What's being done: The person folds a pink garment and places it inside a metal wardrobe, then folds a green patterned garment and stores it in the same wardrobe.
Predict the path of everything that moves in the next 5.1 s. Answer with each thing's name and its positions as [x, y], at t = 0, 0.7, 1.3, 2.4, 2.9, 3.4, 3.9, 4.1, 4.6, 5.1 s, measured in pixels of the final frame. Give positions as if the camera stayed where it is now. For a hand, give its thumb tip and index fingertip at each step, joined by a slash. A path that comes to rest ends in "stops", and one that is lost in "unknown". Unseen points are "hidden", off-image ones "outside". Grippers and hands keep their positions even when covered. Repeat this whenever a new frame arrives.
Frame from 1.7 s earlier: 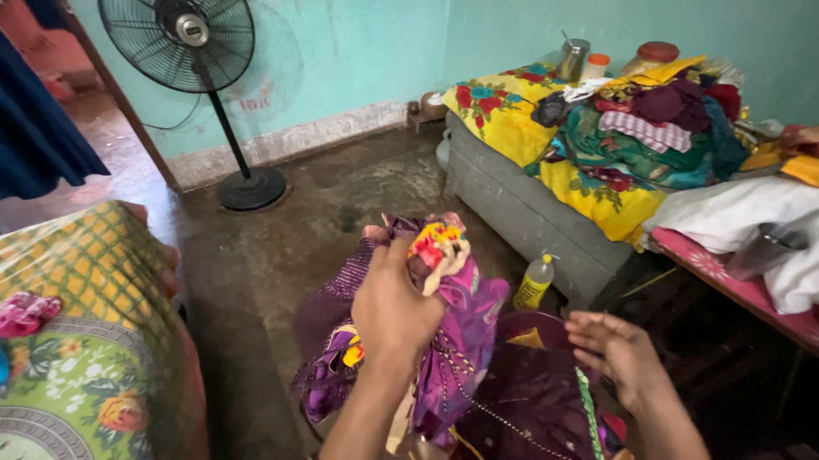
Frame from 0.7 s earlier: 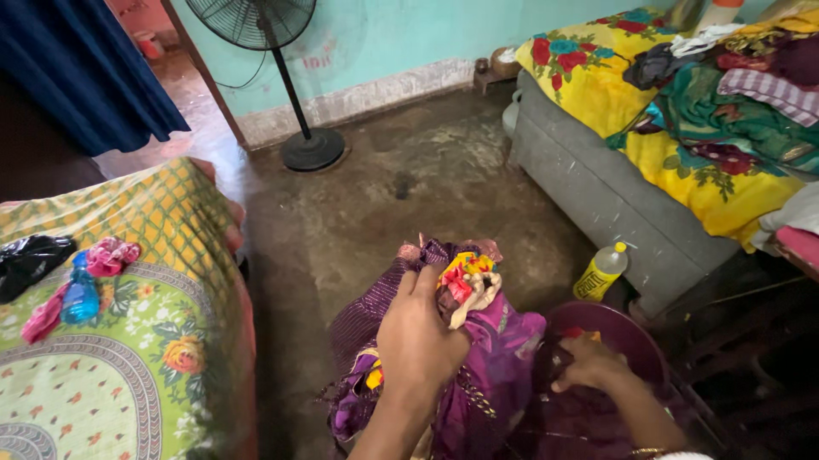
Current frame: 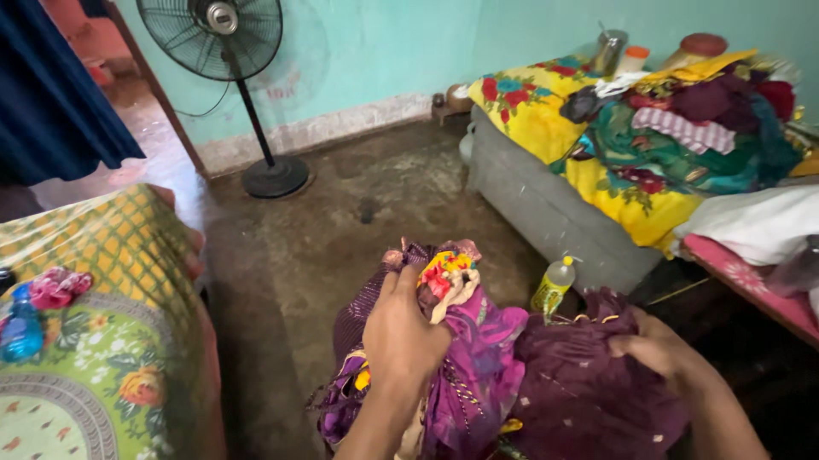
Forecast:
bundle of purple and yellow clothes: [445, 351] [467, 358] [507, 352] [509, 339] [516, 343] [540, 355] [542, 355] [533, 353] [536, 344] [569, 360]
dark maroon garment: [591, 383] [602, 404] [627, 431] [667, 387] [593, 376] [626, 385] [637, 394] [619, 383] [640, 376] [663, 382]
left hand: [448, 315]/[424, 267] [473, 315]/[450, 267] [514, 297]/[496, 251] [501, 284]/[471, 248] [527, 284]/[497, 250] [556, 276]/[533, 257] [585, 285]/[560, 252] [562, 282]/[539, 257] [549, 262]/[535, 240] [580, 271]/[548, 255]
right hand: [616, 347]/[609, 330] [609, 374]/[604, 337] [620, 419]/[622, 398] [660, 321]/[667, 289] [602, 335]/[583, 271] [590, 320]/[586, 269] [597, 374]/[575, 268] [602, 409]/[595, 285] [691, 374]/[692, 346] [631, 378]/[671, 331]

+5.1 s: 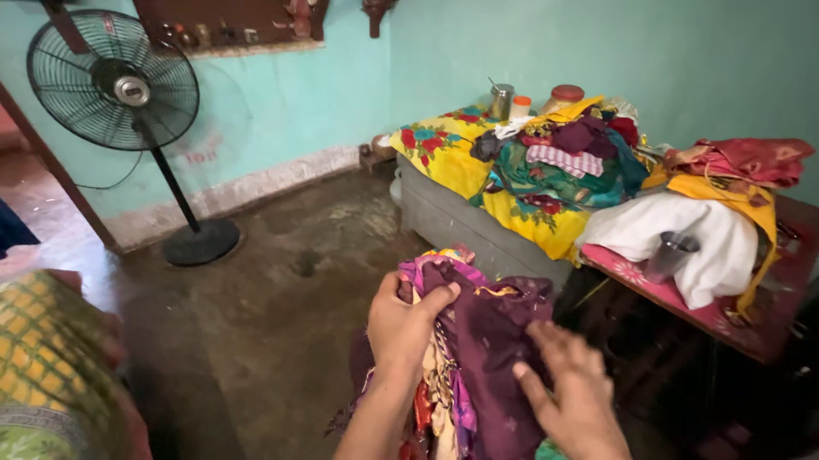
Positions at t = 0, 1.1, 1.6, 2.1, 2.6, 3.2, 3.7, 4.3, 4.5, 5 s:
bundle of purple and yellow clothes: [454, 362] [547, 337] [565, 344] [622, 349] [722, 389] outside outside outside outside outside
left hand: [449, 285]/[426, 277] [509, 261]/[545, 282] [566, 282]/[587, 299] [602, 393]/[531, 298] [702, 381]/[628, 277] outside outside outside outside outside
right hand: [511, 365]/[531, 319] [567, 305]/[593, 272] [588, 316]/[603, 280] [699, 318]/[712, 291] [812, 365]/outside outside outside outside outside outside

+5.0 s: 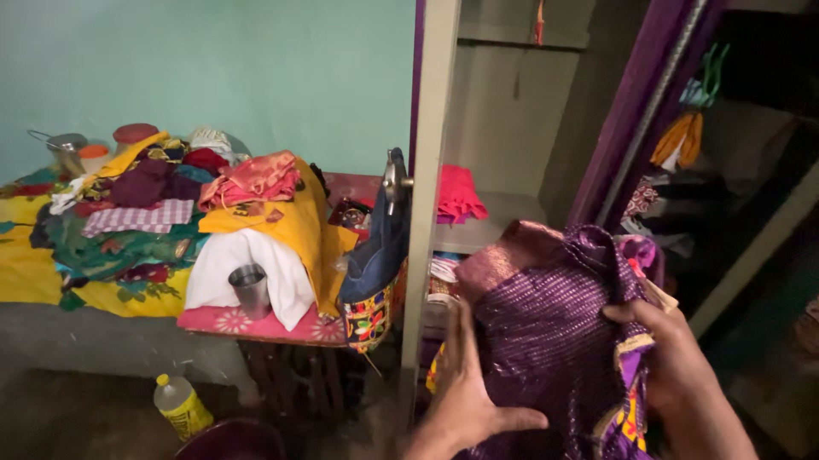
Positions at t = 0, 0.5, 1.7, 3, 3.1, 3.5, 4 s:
bundle of purple and yellow clothes: [557, 339] [571, 255] [527, 181] [494, 187] [489, 189] stops
left hand: [544, 424]/[457, 306] [564, 291]/[478, 219] [497, 192]/[472, 191] [492, 210]/[488, 198] [497, 217]/[490, 205] [497, 227]/[484, 209] [495, 228]/[474, 218]
right hand: [615, 311]/[606, 279] [615, 226]/[600, 201] [548, 161]/[540, 154] [505, 167]/[503, 173] [504, 167]/[503, 174] [511, 154]/[523, 151] [489, 209]/[503, 194]

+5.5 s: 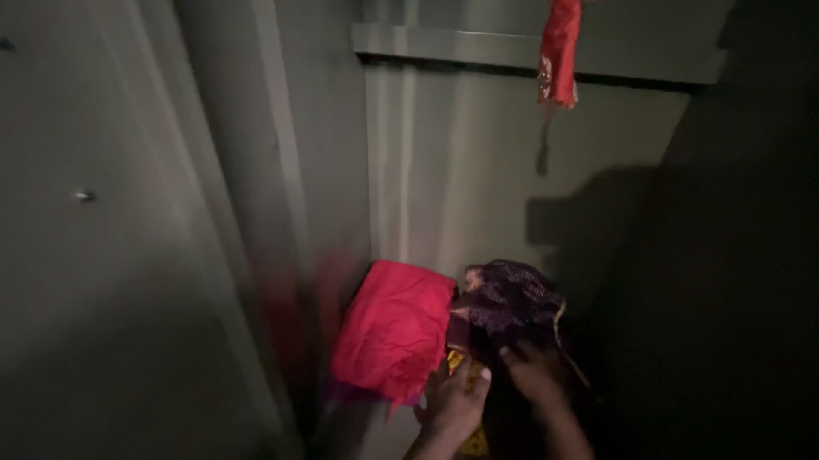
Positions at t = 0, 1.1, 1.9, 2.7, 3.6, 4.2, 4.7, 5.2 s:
bundle of purple and yellow clothes: [505, 326] [509, 418] stops
grey metal wardrobe door: [102, 268] [102, 268] [102, 268] [102, 268] [102, 268] [201, 293] [262, 391] [243, 435]
left hand: [489, 377]/[465, 359] [454, 373]/[436, 374] [534, 288]/[508, 233] outside unknown
right hand: [503, 350]/[519, 342] [456, 385]/[436, 392] [538, 259]/[538, 228] outside/[590, 426] unknown

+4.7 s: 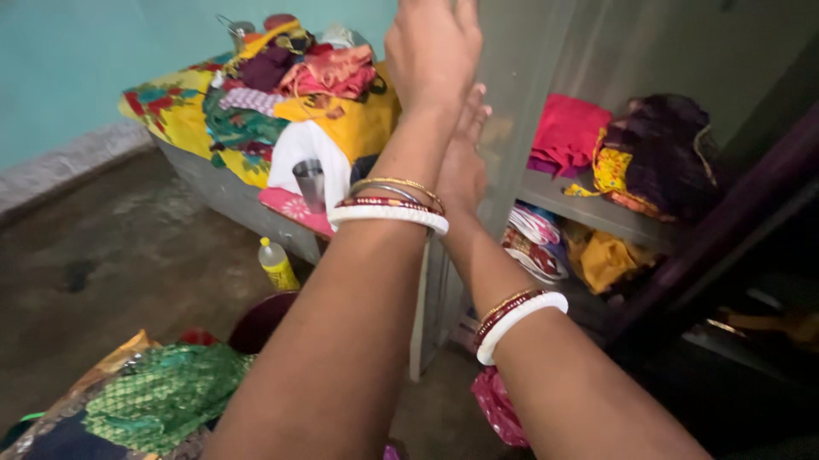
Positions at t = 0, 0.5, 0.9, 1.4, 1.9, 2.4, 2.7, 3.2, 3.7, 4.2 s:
green gold-patterned garment: [166, 394] [166, 394] [166, 394] [166, 394] [166, 394] [166, 394] [166, 394] [166, 394] [166, 394] [68, 425]
grey metal wardrobe door: [493, 128] [494, 135] [499, 132] [489, 117] [516, 131] [493, 122] [482, 86] [448, 109] [344, 368] [344, 368]
left hand: outside/[441, 8] [452, 14]/[438, 36] outside/[451, 19] outside [475, 9]/[464, 26] [464, 21]/outside [447, 30]/outside [359, 159]/[350, 121] [193, 297]/[193, 279] [166, 390]/[175, 393]
right hand: [427, 121]/[487, 85] [425, 128]/[477, 88] [428, 125]/[487, 89] [453, 126]/[465, 120] [438, 112]/[468, 103] [427, 131]/[467, 116] [420, 139]/[464, 116] [379, 165]/[437, 120] [206, 303]/[201, 284] [188, 422]/[189, 400]

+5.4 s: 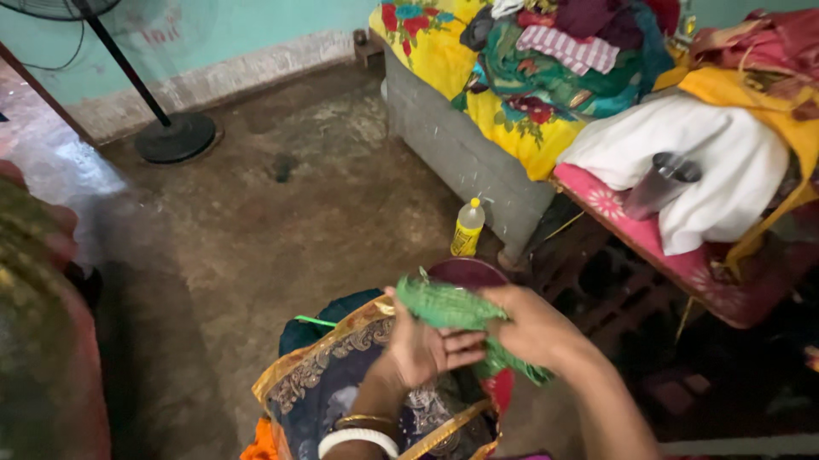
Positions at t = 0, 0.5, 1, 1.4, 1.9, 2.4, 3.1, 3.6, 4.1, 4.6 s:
green gold-patterned garment: [461, 319] [488, 323] [537, 230] [437, 201] [385, 220] [409, 272] [493, 236] [442, 263] [382, 270] [410, 280]
left hand: [389, 285]/[463, 308] [460, 258]/[449, 215] [436, 208]/[476, 139] [364, 178]/[325, 71] [352, 178]/[334, 87] [405, 198]/[400, 129] [336, 193]/[319, 193] [425, 209]/[395, 119] [342, 203]/[358, 88] [381, 218]/[379, 124]
right hand: [493, 326]/[467, 303] [531, 390]/[492, 320] [594, 194]/[596, 126] [523, 176]/[552, 55] [459, 185]/outside [455, 254]/[444, 41] [549, 148]/[561, 92] [493, 166]/[494, 117] [452, 161]/[483, 97] [430, 210]/[433, 147]

